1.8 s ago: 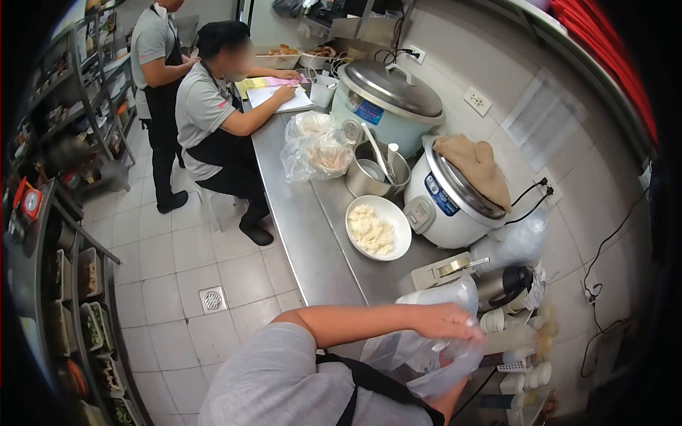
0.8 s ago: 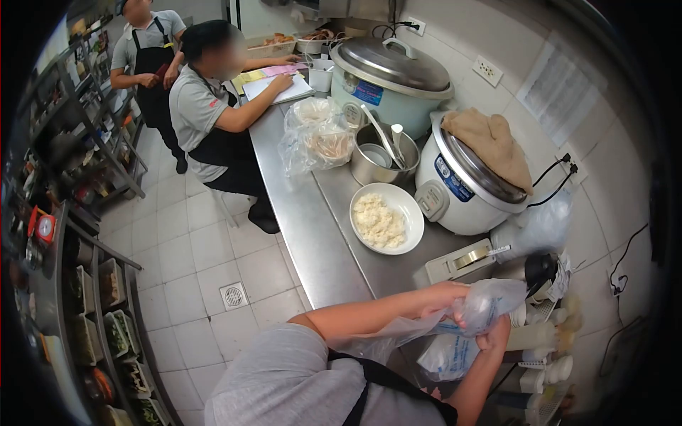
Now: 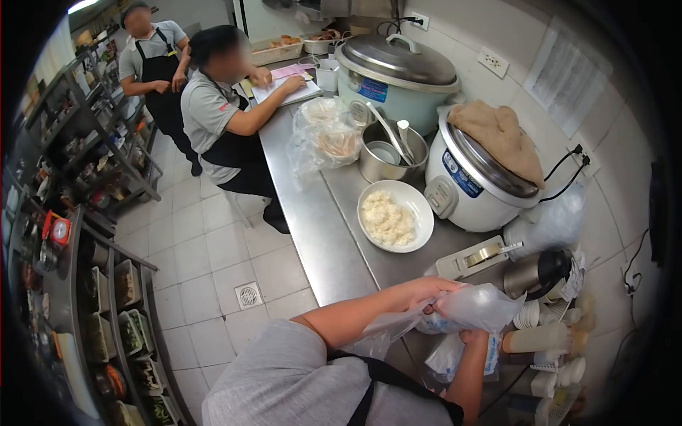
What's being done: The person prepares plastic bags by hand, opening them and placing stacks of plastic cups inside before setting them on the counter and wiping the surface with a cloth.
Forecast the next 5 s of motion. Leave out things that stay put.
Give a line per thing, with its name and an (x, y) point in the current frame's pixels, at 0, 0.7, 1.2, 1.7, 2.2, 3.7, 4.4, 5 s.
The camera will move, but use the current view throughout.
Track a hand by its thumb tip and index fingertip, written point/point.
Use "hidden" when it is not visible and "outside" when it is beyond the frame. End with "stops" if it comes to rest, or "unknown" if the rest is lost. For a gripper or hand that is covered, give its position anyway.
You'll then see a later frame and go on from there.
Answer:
stack of plastic cups: (464, 311) (464, 311) (464, 311) (464, 311) (408, 401) (400, 405) (432, 393) (440, 382)
clear plastic bag: (477, 308) (467, 311) (457, 313) (451, 319) (423, 365) (422, 370) (444, 368) (446, 367)
clear plastic bag: (384, 332) (388, 321) (383, 319) (389, 317) hidden hidden hidden hidden
left hand: (460, 287)/(469, 291) (457, 290)/(459, 293) (460, 289)/(448, 301) (452, 288)/(442, 300) (422, 333)/(411, 342) (396, 348)/(394, 350) (412, 355)/(408, 355) (416, 349)/(411, 351)
right hand: (481, 298)/(469, 292) (478, 306)/(470, 299) (487, 287)/(480, 279) (468, 306)/(461, 299) (452, 331)/(448, 323) (433, 392)/(426, 381) (439, 385)/(434, 381) (445, 386)/(438, 383)

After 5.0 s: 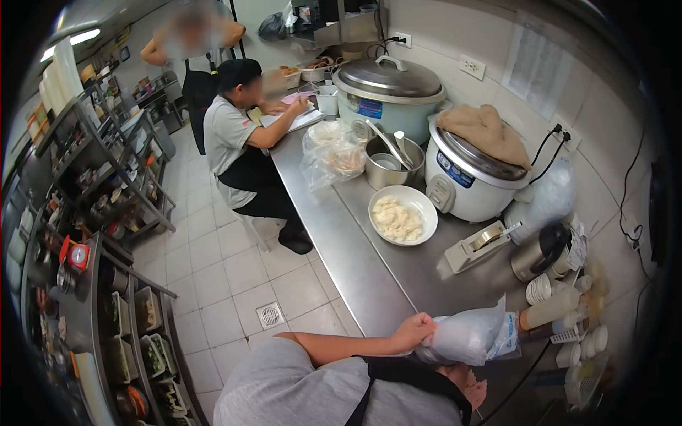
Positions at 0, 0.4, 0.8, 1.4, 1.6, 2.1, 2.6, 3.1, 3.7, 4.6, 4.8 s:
stack of plastic cups: (461, 338) (459, 334) (458, 332) (447, 354) (443, 353) (453, 334) (454, 332) (462, 335) stops
clear plastic bag: (467, 337) (465, 332) (464, 331) (447, 356) (442, 355) (456, 332) (459, 327) (467, 329) stops
clear plastic bag: hidden hidden (386, 341) (396, 330) (401, 330) hidden hidden hidden (425, 369) (414, 371) (422, 371)
pink cloth: (468, 386) (468, 386) (468, 386) (468, 386) (468, 386) (468, 386) (460, 401) stops
left hand: (436, 323)/(432, 327) (437, 315)/(439, 317) (444, 315)/(447, 319) (446, 321)/(442, 326) (451, 314)/(445, 322) (450, 303)/(449, 309) (460, 324)/(456, 329) (422, 339)/(418, 340) (422, 378)/(426, 367) (418, 351)/(418, 344) (412, 378)/(421, 361)
right hand: (470, 360)/(462, 358) (463, 351)/(456, 350) (464, 360)/(469, 347) (465, 344)/(456, 337) (460, 346)/(451, 339) (464, 335)/(459, 332) (461, 401)/(467, 399) (392, 373)/(394, 374) (420, 378)/(418, 376) (443, 377)/(440, 383) (438, 375)/(435, 377)

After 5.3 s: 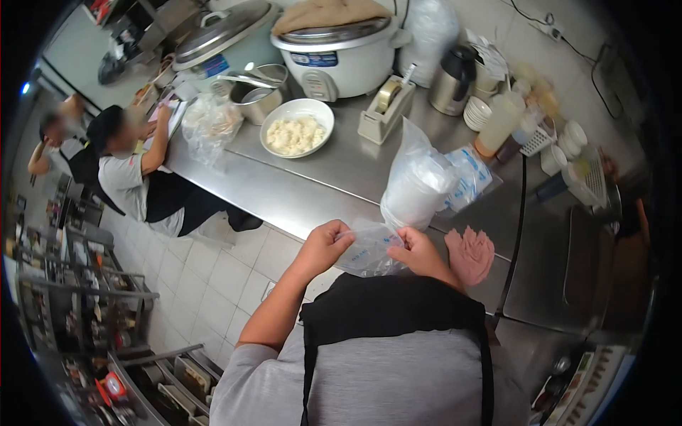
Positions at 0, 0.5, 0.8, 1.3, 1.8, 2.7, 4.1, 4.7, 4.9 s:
clear plastic bag: (371, 249) (378, 255) (322, 210) (322, 220) (330, 229) (401, 251) (373, 310) (427, 146) (432, 154)
left hand: (352, 237)/(348, 241) (354, 264)/(351, 260) (316, 203)/(337, 208) (292, 203)/(301, 202) (323, 228)/(317, 216) (400, 258)/(407, 244) (373, 234)/(399, 257) (398, 134)/(418, 148) (394, 134)/(418, 149)
right hand: (390, 246)/(390, 245) (402, 232)/(395, 226) (404, 237)/(397, 221) (362, 260)/(362, 259) (349, 212)/(357, 211) (407, 245)/(411, 250) (457, 251)/(443, 251) (440, 181)/(437, 169) (438, 183)/(433, 173)

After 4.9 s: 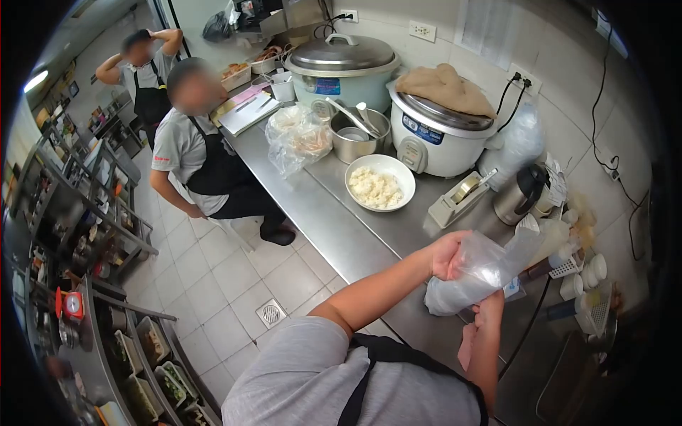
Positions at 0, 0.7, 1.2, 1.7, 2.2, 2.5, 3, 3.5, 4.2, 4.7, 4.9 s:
stack of plastic cups: (461, 285) (461, 285) (471, 279) (455, 282) (457, 274) (449, 270) (444, 270) (457, 267) (464, 272) (455, 230) (453, 230)
clear plastic bag: (492, 259) (476, 283) (476, 278) (458, 284) (460, 274) (451, 273) (446, 270) (458, 268) (463, 273) (455, 230) (453, 230)
pink cloth: (467, 346) (467, 346) (467, 346) (467, 346) (467, 346) (467, 346) (467, 346) (467, 346) (467, 346) (467, 346) (479, 337)
left hand: (474, 233)/(487, 252) (450, 258)/(457, 271) (431, 266)/(440, 271) (430, 249)/(432, 258) (430, 263)/(435, 270) (439, 235)/(441, 243) (438, 243)/(433, 248) (446, 250)/(442, 232) (453, 295)/(453, 249) (448, 257)/(438, 216) (443, 258)/(431, 219)
right hand: (486, 282)/(485, 273) (474, 285)/(470, 283) (530, 274)/(531, 261) (463, 278)/(480, 275) (463, 255)/(481, 239) (459, 267)/(470, 260) (459, 255)/(468, 236) (473, 262)/(485, 232) (482, 288)/(471, 266) (486, 311)/(504, 298) (468, 335)/(485, 323)

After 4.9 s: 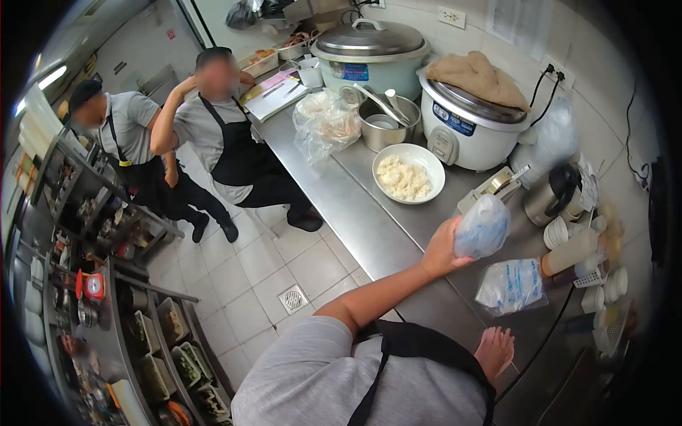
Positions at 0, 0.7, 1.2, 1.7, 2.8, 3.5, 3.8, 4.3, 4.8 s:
clear plastic bag: hidden hidden hidden hidden hidden hidden (494, 314) (438, 287) (370, 235)
blue-printed pack of plastic bags: (511, 285) (511, 285) (513, 285) (506, 264) (514, 277) (515, 269) (515, 276) stops
pink cloth: (497, 343) (479, 347) (502, 349) stops
left hand: (469, 259)/(459, 216) (404, 282)/(411, 262) (406, 276)/(409, 258) (410, 277)/(414, 264) (410, 277)/(413, 269) (411, 280)/(412, 273) (453, 316)/(464, 298) (442, 279)/(439, 275) (357, 217)/(365, 220)
right hand: (486, 341)/(504, 330) (492, 345)/(495, 343) (510, 314)/(527, 312) (511, 289)/(529, 285) (510, 306)/(510, 305) (507, 297)/(512, 297) (487, 314)/(494, 311) (470, 338)/(488, 322) (476, 317)/(490, 302)

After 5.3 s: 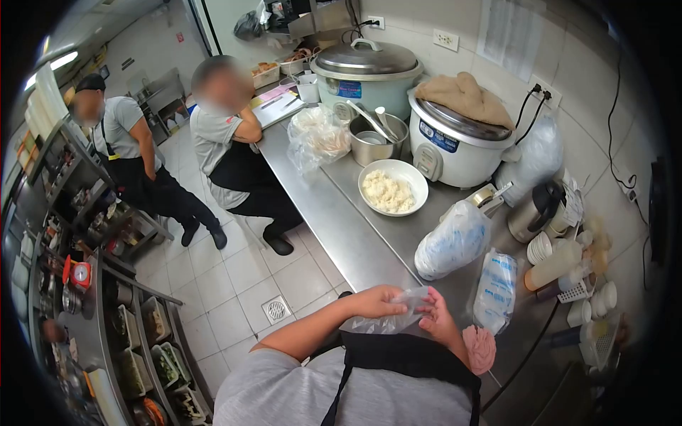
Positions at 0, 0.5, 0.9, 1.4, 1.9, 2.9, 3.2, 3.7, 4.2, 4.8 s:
stack of plastic cups: (452, 242) (452, 242) (452, 242) (452, 242) (452, 242) (452, 242) (452, 242) (450, 254) (467, 236) (461, 243)
clear plastic bag: (392, 312) (397, 306) (396, 310) (405, 311) (426, 303) (483, 208) (469, 236) (454, 256) (471, 240) (464, 246)
left hand: (407, 311)/(407, 311) (395, 292)/(391, 295) (406, 288)/(415, 292) (412, 263)/(418, 271) (444, 258)/(457, 270) (454, 214)/(464, 221) (444, 219)/(450, 225) (414, 246)/(415, 250) (469, 262)/(462, 227) (455, 272)/(449, 232)
right hand: (420, 318)/(423, 298) (434, 308)/(432, 310) (438, 297)/(430, 298) (452, 291)/(443, 291) (465, 283)/(454, 287) (476, 233)/(476, 224) (464, 244)/(470, 236) (465, 249)/(475, 241) (468, 248)/(478, 223) (458, 265)/(471, 239)

